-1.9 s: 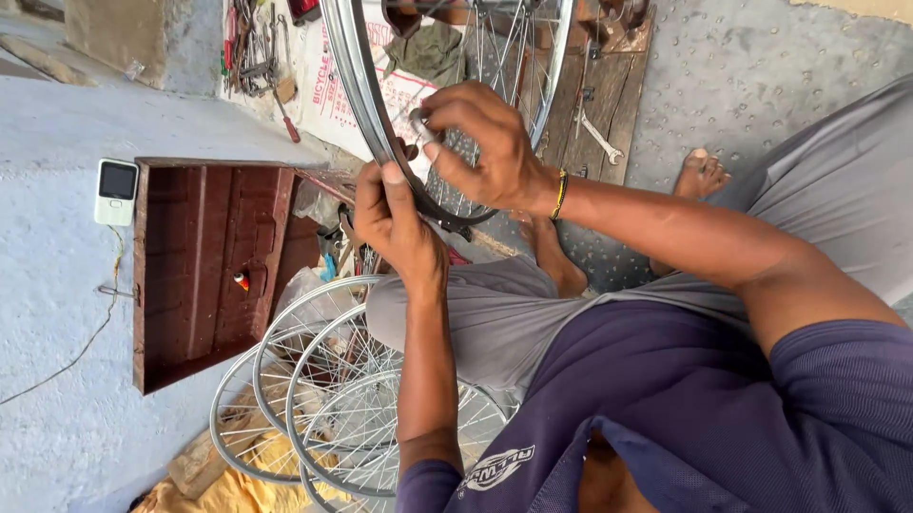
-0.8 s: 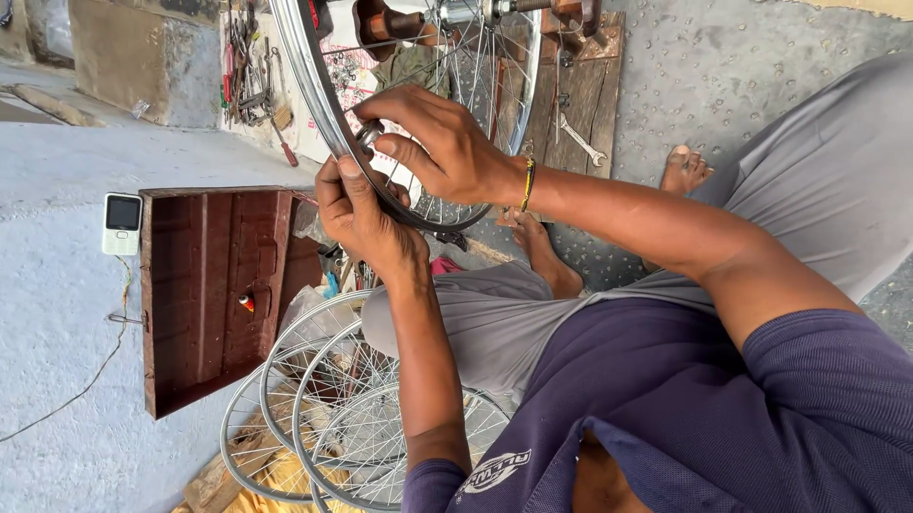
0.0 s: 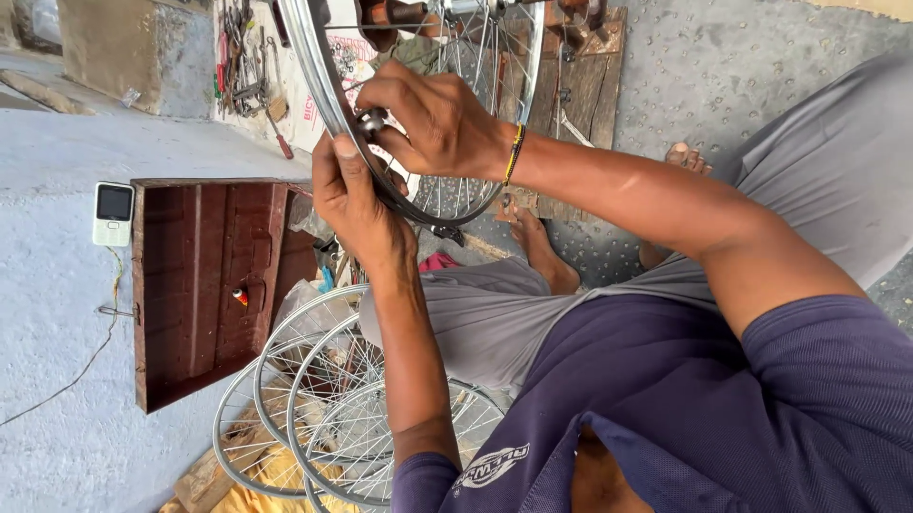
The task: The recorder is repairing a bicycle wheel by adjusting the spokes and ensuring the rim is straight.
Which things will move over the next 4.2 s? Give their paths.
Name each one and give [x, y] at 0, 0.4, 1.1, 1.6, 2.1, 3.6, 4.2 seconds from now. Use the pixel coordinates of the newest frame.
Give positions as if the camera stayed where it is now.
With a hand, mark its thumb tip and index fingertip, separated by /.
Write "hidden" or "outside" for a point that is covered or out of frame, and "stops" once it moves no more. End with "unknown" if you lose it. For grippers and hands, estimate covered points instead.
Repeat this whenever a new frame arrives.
silver spoked bicycle wheel: [421, 68] [425, 63] [420, 69] [418, 74] [455, 122] [461, 145] [443, 151]
round metal spoke key: [371, 123] [376, 124] [378, 122] [376, 132] [523, 65] [536, 160] [537, 165]
left hand: [344, 148]/[360, 126] [347, 143]/[370, 145] [350, 151]/[356, 139] [353, 151]/[370, 149] [393, 209]/[414, 192] [485, 211]/[474, 215] [441, 192]/[406, 192]
right hand: [381, 136]/[380, 113] [390, 140]/[383, 109] [391, 130]/[381, 104] [388, 162]/[383, 129] [509, 92]/[518, 71] [539, 177]/[540, 162] [538, 178]/[538, 163]

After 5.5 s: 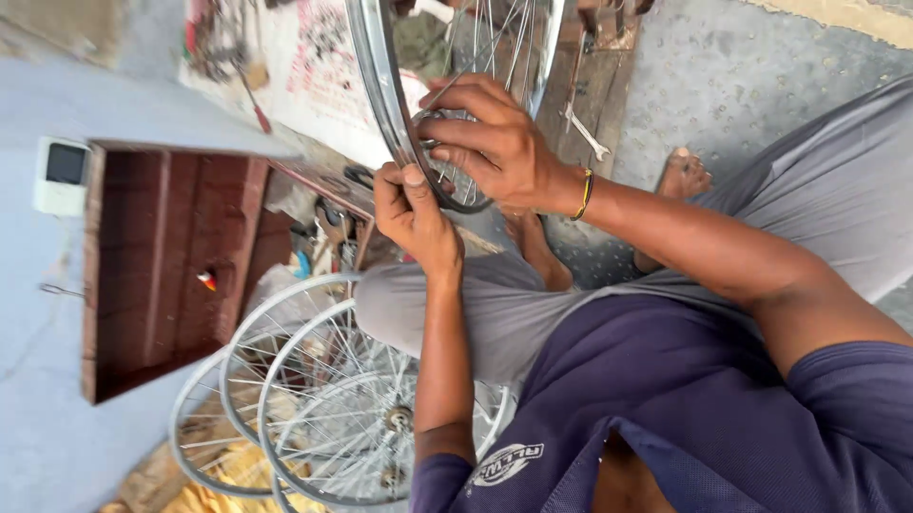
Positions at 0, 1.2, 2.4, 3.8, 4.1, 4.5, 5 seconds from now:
silver spoked bicycle wheel: [456, 64] [458, 47] [461, 121] [453, 138] [443, 139] [454, 135] [463, 139]
round metal spoke key: [428, 128] [396, 119] hidden hidden hidden hidden [537, 148]
left hand: [414, 166]/[424, 177] [377, 137]/[395, 114] [415, 202]/[427, 199] [471, 196]/[451, 192] [405, 105]/[379, 105] [475, 195]/[449, 183] [452, 230]/[440, 212]
right hand: [438, 161]/[425, 128] [408, 119]/[409, 103] [531, 155]/[579, 159] [533, 158]/[578, 167] [535, 157]/[581, 164] [537, 156]/[584, 167] [538, 160]/[551, 148]

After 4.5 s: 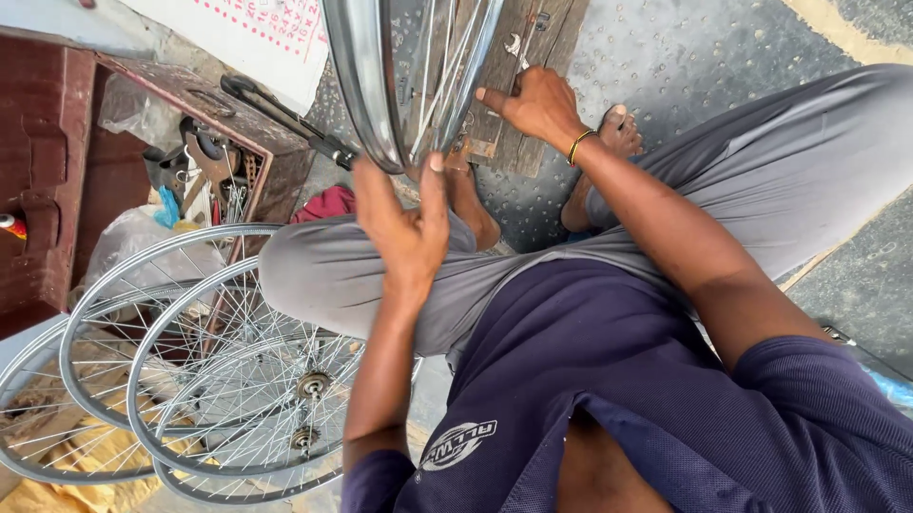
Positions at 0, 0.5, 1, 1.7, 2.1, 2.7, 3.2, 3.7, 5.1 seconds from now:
silver spoked bicycle wheel: [408, 68] [417, 73] outside outside [440, 15] [473, 40] [484, 53] [474, 54] [445, 69]
round metal spoke key: hidden [498, 94] [383, 65] [388, 9] outside [518, 112] [472, 169] [463, 172] [501, 171]
left hand: [433, 153]/[398, 134] [399, 193]/[380, 167] [361, 110]/[351, 102] [342, 50]/[326, 13] [328, 127]/[347, 122] [427, 94]/[427, 91] [443, 94]/[427, 94] [437, 94]/[426, 91] [421, 83]/[425, 81]
right hand: [480, 97]/[529, 116] [498, 110]/[513, 96] [408, 125]/[382, 72] [390, 61]/[407, 15] [613, 29]/[624, 20] [516, 122]/[526, 111] [455, 180]/[475, 159] [444, 172]/[470, 166] [485, 187]/[502, 172]

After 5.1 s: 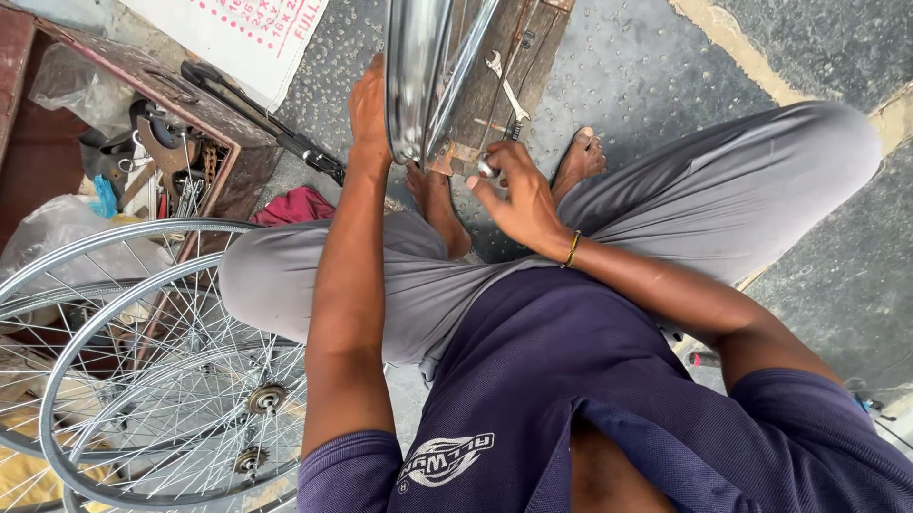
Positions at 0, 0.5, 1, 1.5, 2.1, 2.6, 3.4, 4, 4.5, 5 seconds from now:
silver spoked bicycle wheel: [432, 64] [422, 43] outside outside outside outside outside outside outside outside
round metal spoke key: [488, 167] [454, 115] [441, 69] outside hidden hidden outside [405, 77] [429, 44] [406, 46]
left hand: [407, 75]/[410, 75] outside [383, 52]/[379, 50] [363, 20]/[388, 36] [356, 2]/[371, 4] outside/[380, 3] [350, 2]/outside [364, 90]/[358, 64] [361, 109]/[362, 84] [352, 65]/[355, 67]
right hand: [471, 181]/[488, 168] [460, 135]/[467, 91] [420, 75]/[445, 24] [430, 39]/outside [402, 18]/outside [416, 38]/outside outside [408, 107]/[413, 63] [430, 104]/[437, 59] [429, 91]/outside

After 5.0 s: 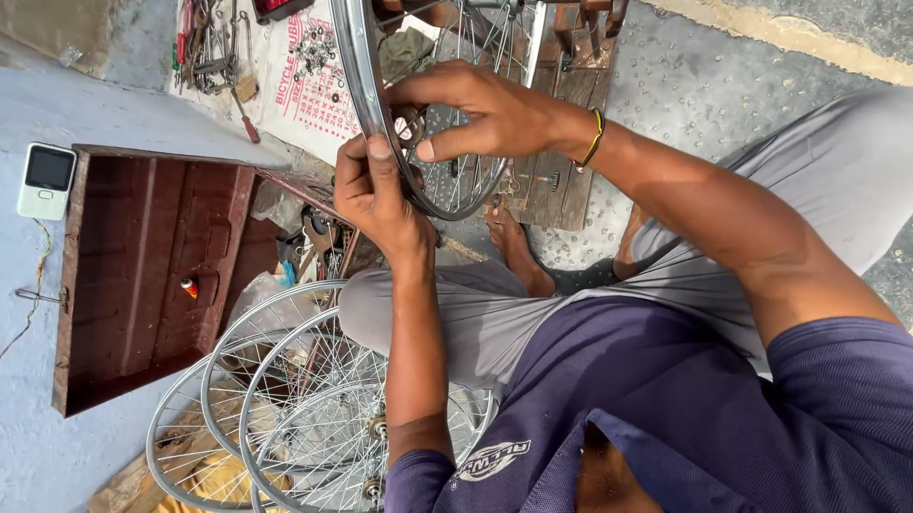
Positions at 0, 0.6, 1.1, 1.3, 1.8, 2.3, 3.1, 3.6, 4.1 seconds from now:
silver spoked bicycle wheel: [439, 68] [430, 69] [439, 141] [477, 148] [471, 157] [461, 159] [399, 133] [452, 154] [450, 146]
round metal spoke key: [407, 127] [398, 109] hidden hidden hidden hidden hidden hidden [521, 160]
left hand: [378, 145]/[387, 147] [361, 110]/[383, 124] [384, 157]/[411, 144] [391, 186]/[411, 177] [458, 223]/[455, 216] [485, 209]/[470, 204] [426, 143]/[346, 115] [485, 208]/[464, 197] [453, 227]/[439, 216]
right hand: [421, 151]/[386, 93] [405, 141]/[408, 108] [546, 66]/[571, 93] [557, 120]/[573, 120] [526, 163]/[570, 170] [525, 167]/[568, 176] [525, 165]/[565, 176] [522, 166]/[566, 175] [523, 179]/[533, 161]

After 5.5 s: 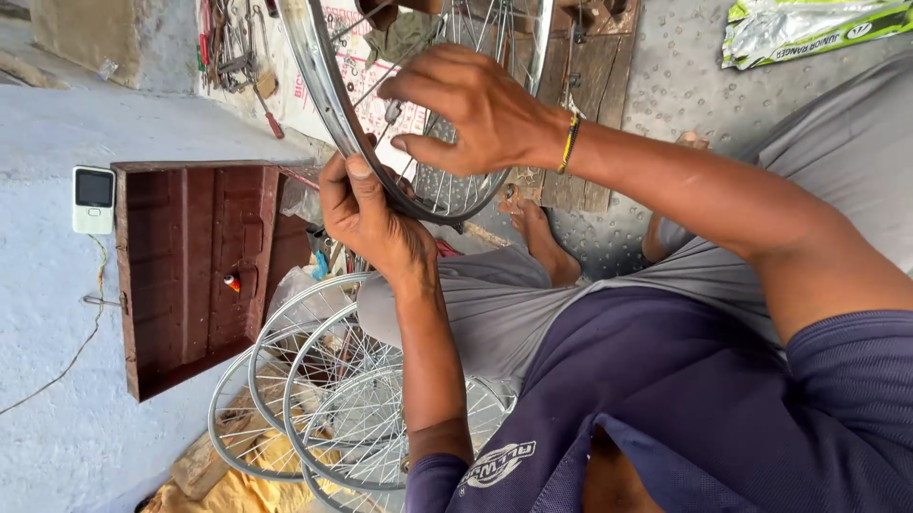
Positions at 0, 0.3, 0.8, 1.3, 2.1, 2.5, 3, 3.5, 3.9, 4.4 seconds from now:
silver spoked bicycle wheel: [421, 68] [426, 70] [432, 71] [431, 69] [430, 75] [415, 116] [479, 134] [486, 145] [481, 146] [454, 143]
round metal spoke key: [392, 111] [429, 124] [396, 149] [385, 144] [398, 134] [501, 46] hidden hidden hidden [515, 173]
left hand: [353, 158]/[360, 149] [359, 178]/[357, 163] [363, 167]/[371, 149] [351, 163]/[385, 171] [361, 151]/[392, 171] [352, 127]/[345, 96] [423, 210]/[425, 202] [507, 212]/[488, 202] [503, 202]/[494, 202] [445, 229]/[441, 219]
right hand: [403, 132]/[397, 93] [428, 143]/[430, 108] [399, 175]/[393, 123] [395, 179]/[389, 122] [397, 170]/[397, 109] [496, 44]/[513, 31] [545, 147]/[597, 146] [545, 149]/[593, 154] [547, 148]/[592, 154] [518, 189]/[524, 162]

